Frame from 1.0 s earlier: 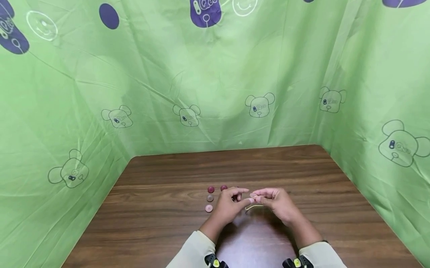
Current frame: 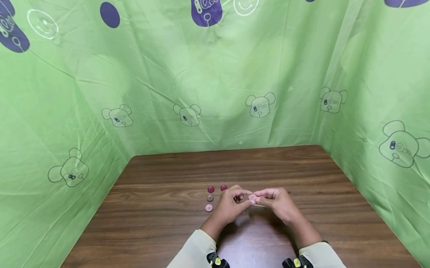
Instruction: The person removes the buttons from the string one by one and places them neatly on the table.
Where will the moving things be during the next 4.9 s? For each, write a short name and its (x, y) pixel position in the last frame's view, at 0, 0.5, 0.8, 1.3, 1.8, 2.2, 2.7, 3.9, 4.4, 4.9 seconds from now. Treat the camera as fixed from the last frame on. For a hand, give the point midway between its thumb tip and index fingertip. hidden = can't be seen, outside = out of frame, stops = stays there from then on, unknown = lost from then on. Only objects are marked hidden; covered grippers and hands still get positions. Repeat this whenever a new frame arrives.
light pink button: (252, 198) (250, 197) (248, 198) (246, 197) (244, 199) (242, 199) (240, 200) (240, 202) stops
yellow string: (255, 203) (255, 198) (255, 197) (252, 197) (252, 197) (251, 197) (252, 195) (260, 190) stops
left hand: (253, 200) (251, 200) (250, 200) (248, 201) (246, 202) (244, 202) (242, 203) (241, 205) stops
right hand: (254, 200) (255, 200) (256, 200) (257, 198) (258, 196) (258, 196) (262, 193) (273, 184) stops

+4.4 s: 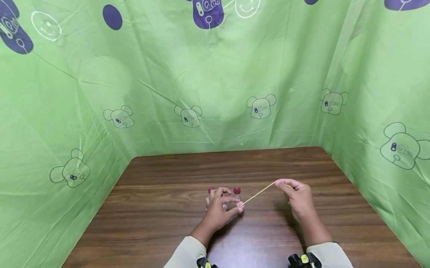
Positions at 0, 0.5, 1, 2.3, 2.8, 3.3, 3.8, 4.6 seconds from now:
yellow string: (263, 191) (263, 190) (272, 191) (273, 190) (273, 191) (273, 191) (275, 190) (277, 193)
left hand: (241, 207) (239, 207) (239, 209) (238, 211) (238, 210) (228, 207) (216, 203) (207, 201)

